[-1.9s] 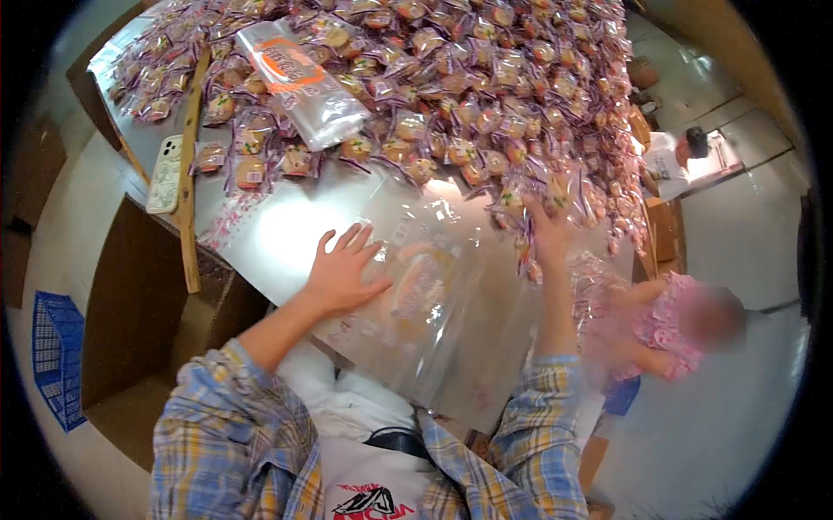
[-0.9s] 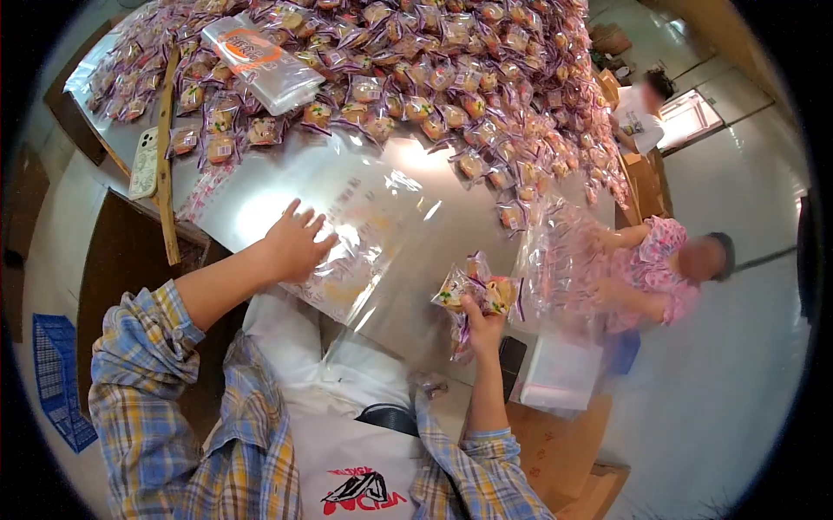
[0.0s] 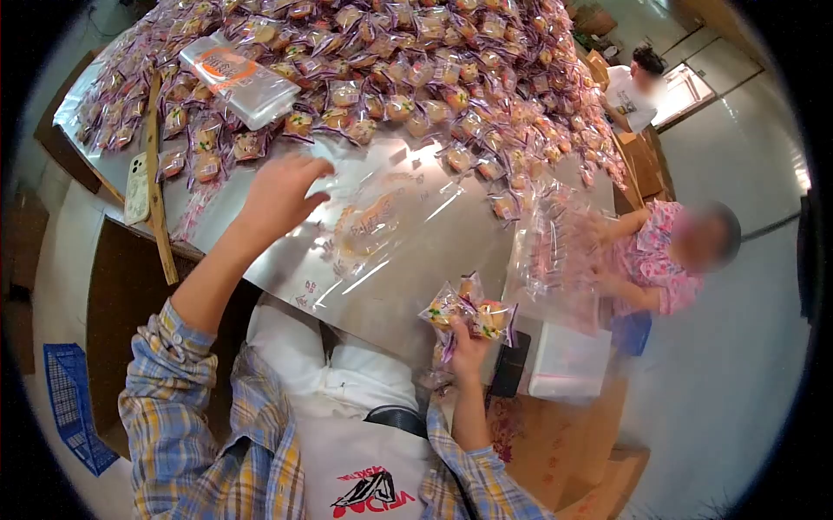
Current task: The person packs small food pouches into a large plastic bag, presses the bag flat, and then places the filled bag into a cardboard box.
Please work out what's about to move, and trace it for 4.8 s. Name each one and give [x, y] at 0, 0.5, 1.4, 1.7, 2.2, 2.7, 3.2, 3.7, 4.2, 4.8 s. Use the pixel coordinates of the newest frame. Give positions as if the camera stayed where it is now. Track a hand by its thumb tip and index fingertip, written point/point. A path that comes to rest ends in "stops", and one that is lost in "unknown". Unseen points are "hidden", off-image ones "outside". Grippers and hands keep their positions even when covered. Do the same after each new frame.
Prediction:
large clear printed plastic bag: [368, 231] [380, 227] [370, 227] [362, 226] [377, 241] [371, 236] [371, 241] [388, 239] [373, 236] [361, 243]
purple-edged pastry pouch: [463, 313] [452, 313] [449, 306] [450, 307] [439, 328] [383, 321] [357, 289] [374, 267] [363, 246] [388, 267]
left hand: [322, 197]/[324, 173] [375, 319]/[375, 264] [343, 285]/[350, 273] [340, 297]/[346, 288] [364, 290]/[371, 283] [343, 280]/[359, 267] [322, 262]/[338, 246] [359, 297]/[387, 279] [321, 270]/[328, 262] [286, 299]/[283, 289]
right hand: [451, 318]/[470, 301] [440, 319]/[455, 304] [432, 317]/[452, 298] [433, 315]/[450, 301] [422, 337]/[435, 315] [393, 342]/[378, 323] [385, 305]/[355, 281] [377, 261]/[374, 234] [365, 269]/[356, 241] [391, 284]/[405, 240]

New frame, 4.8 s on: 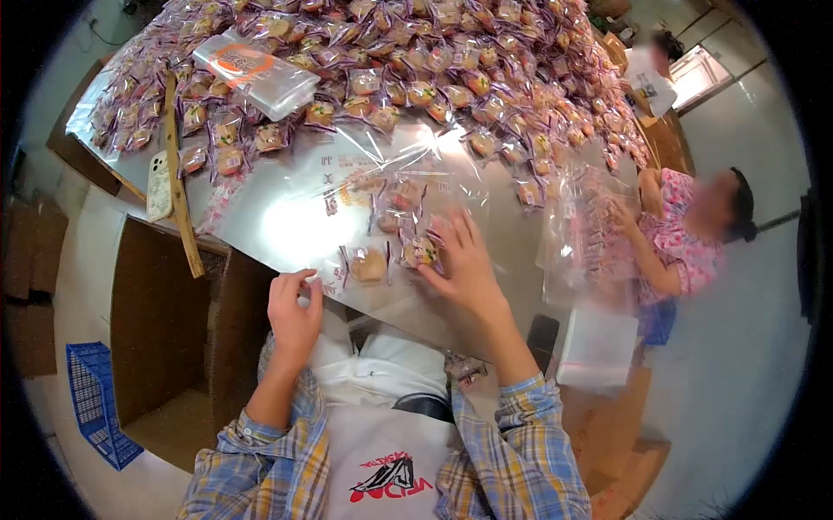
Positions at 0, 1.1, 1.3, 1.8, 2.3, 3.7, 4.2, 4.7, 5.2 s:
large clear printed plastic bag: [391, 227] [407, 240] [414, 247] [423, 238] [446, 198] [427, 229] [417, 253] [395, 250] [387, 253]
purple-edged pastry pouch: [368, 265] [365, 263] [367, 256] hidden hidden hidden [349, 226] [333, 202] [333, 202]
purple-edged pastry pouch: [418, 251] [415, 272] [418, 276] [420, 249] [429, 227] [398, 169] [391, 240] [372, 221] [372, 221]
purple-edged pastry pouch: hidden hidden hidden hidden hidden hidden [452, 180] [429, 183] [429, 183]
left hand: [314, 286]/[311, 276] [342, 311]/[350, 321] [310, 294]/[326, 296] [279, 187]/[301, 203] [296, 52]/[332, 53] [323, 131]/[331, 131] [313, 204]/[306, 195] [310, 168]/[294, 143] [372, 336]/[372, 310]
right hand: [422, 268]/[435, 223] [498, 275]/[496, 275] [535, 269]/[536, 269] [594, 217]/[591, 216] [640, 155]/[630, 142] [564, 260]/[568, 250] [503, 320]/[511, 303] [455, 315]/[476, 277] [417, 310]/[422, 294]

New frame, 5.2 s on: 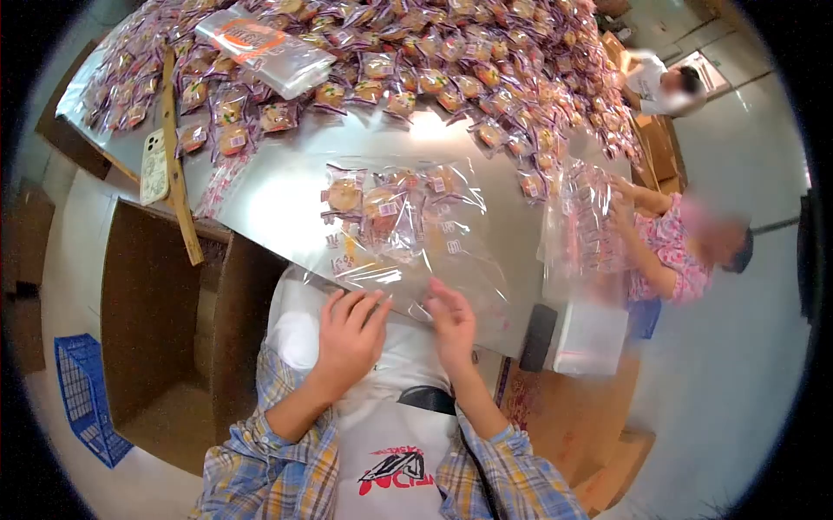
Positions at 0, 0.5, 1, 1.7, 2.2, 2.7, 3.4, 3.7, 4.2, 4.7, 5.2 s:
large clear printed plastic bag: [397, 244] [405, 240] [436, 256] [424, 247] [423, 252] [418, 246] [413, 241] [414, 243] [414, 240] [408, 240] [406, 243]
purple-edged pastry pouch: [344, 195] [344, 195] [381, 204] [358, 225] [352, 223] [344, 212] [337, 187] [347, 178] [343, 184] [336, 191] [332, 181]
left hand: [383, 330]/[385, 305] [379, 326]/[400, 316] [430, 343]/[453, 332] [381, 324]/[355, 253] [397, 328]/[399, 304] [371, 311]/[369, 293] [355, 316]/[361, 299] [358, 319]/[346, 279] [321, 183]/[301, 163] [330, 171]/[323, 150] [331, 175]/[321, 153]
right hand: [427, 304]/[432, 288] [389, 228]/[395, 197] [378, 232]/[377, 195] [360, 239]/[371, 206] [346, 238]/[353, 200] [341, 231]/[338, 191] [330, 204]/[334, 160] [334, 199]/[352, 155] [333, 206]/[356, 165] [336, 210]/[347, 173] [343, 208]/[350, 172]

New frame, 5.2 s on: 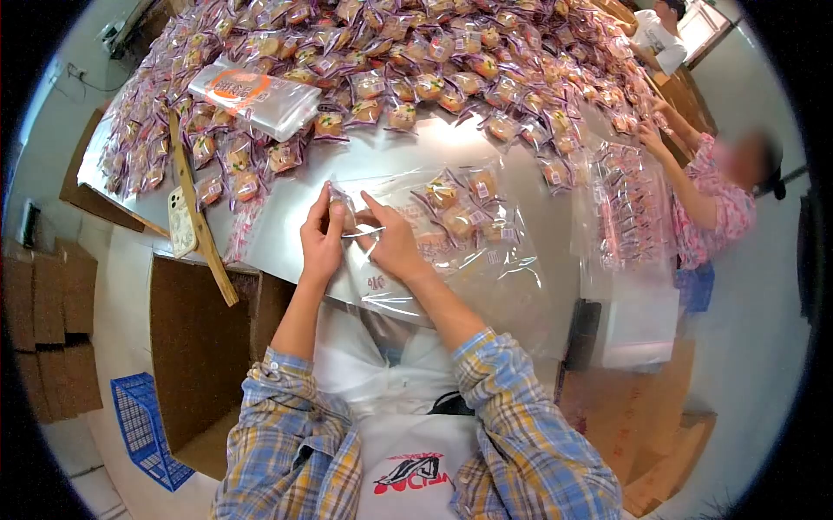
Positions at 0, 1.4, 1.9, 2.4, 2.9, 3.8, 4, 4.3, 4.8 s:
purple-edged pastry pouch: [459, 224] [371, 217] [363, 206] stops
purple-edged pastry pouch: [442, 194] [442, 194] [442, 194] [449, 209] [389, 203] stops
purple-edged pastry pouch: [480, 186] [480, 186] [480, 186] [480, 186] [480, 186] [414, 195] [417, 194] [415, 201] [415, 201]
purple-edged pastry pouch: [497, 227] [497, 227] [497, 227] [497, 227] [497, 227] [497, 227] [497, 227] [490, 218] [446, 200]
right hand: [359, 235]/[360, 199] [369, 226]/[375, 192] [382, 237]/[395, 199] [431, 224]/[443, 202] [387, 223]/[398, 185] [409, 208]/[425, 194] [413, 216]/[432, 186] [468, 230]/[487, 202] [452, 199]/[460, 182]

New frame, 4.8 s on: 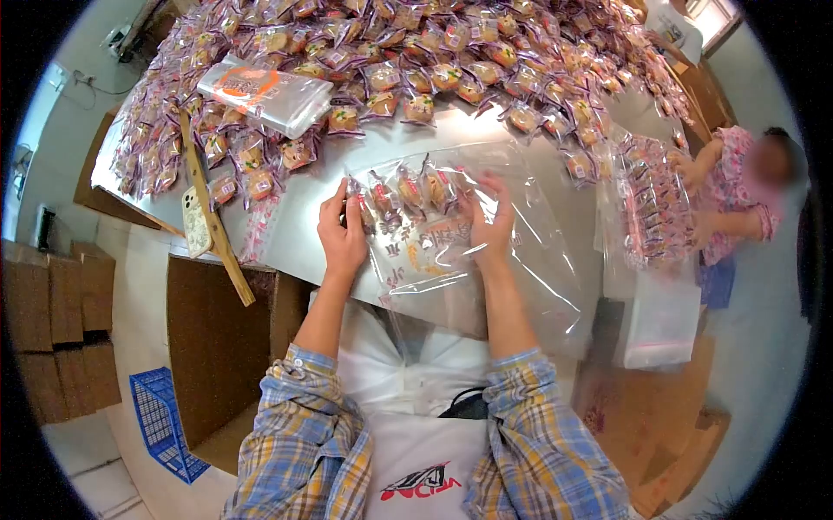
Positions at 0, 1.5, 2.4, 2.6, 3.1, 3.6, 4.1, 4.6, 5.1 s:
bunch of purple-edged pastry pouches: hidden hidden [402, 80] [405, 79] [486, 78] [542, 118] [546, 139] [508, 131] [575, 237]
purple-edged pastry pouch: hidden hidden hidden hidden [407, 107] [453, 166] stops
left hand: [352, 198]/[344, 181] [326, 193]/[324, 189] stops
right hand: [473, 194]/[481, 177] [488, 382]/[476, 376] [372, 107]/[401, 60] [389, 107]/[403, 61] [472, 93]/[494, 58] [541, 138]/[549, 99] [535, 150]/[548, 144] [492, 138]/[497, 119] [571, 231]/[568, 204]

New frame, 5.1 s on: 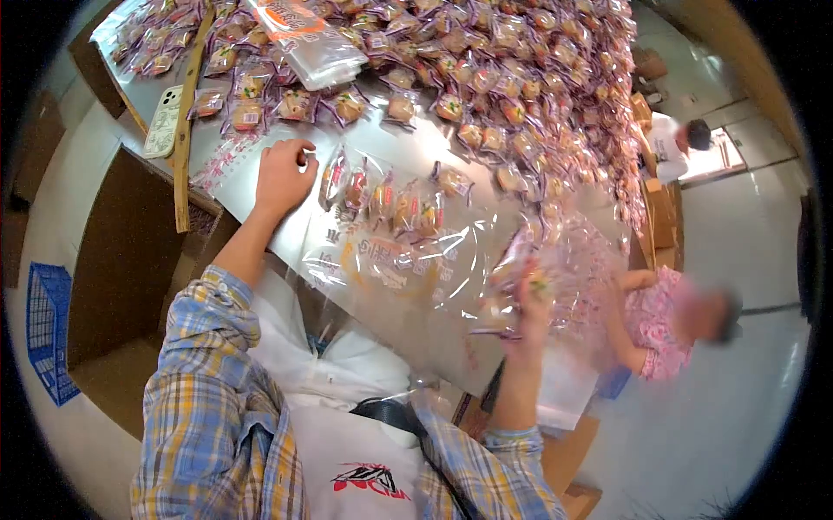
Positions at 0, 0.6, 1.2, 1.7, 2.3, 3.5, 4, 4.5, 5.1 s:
bunch of purple-edged pastry pouches: [518, 286] [393, 330] [372, 335] [365, 333] [372, 336] [376, 353] [372, 352] [382, 362] [391, 385]
left hand: [309, 158]/[309, 150] [385, 353]/[366, 278] [382, 367]/[350, 287] [387, 361]/[351, 277] [376, 363]/[359, 294] [366, 379]/[368, 318] [369, 368]/[352, 313] [386, 389]/[367, 325] [388, 409]/[382, 341]
right hand: [518, 280]/[521, 258] [390, 352]/[397, 325] [377, 361]/[382, 336] [369, 376]/[389, 313] [397, 350]/[447, 301] [413, 366]/[470, 354] [353, 412]/[389, 370] [354, 384]/[412, 375] [350, 408]/[412, 396]

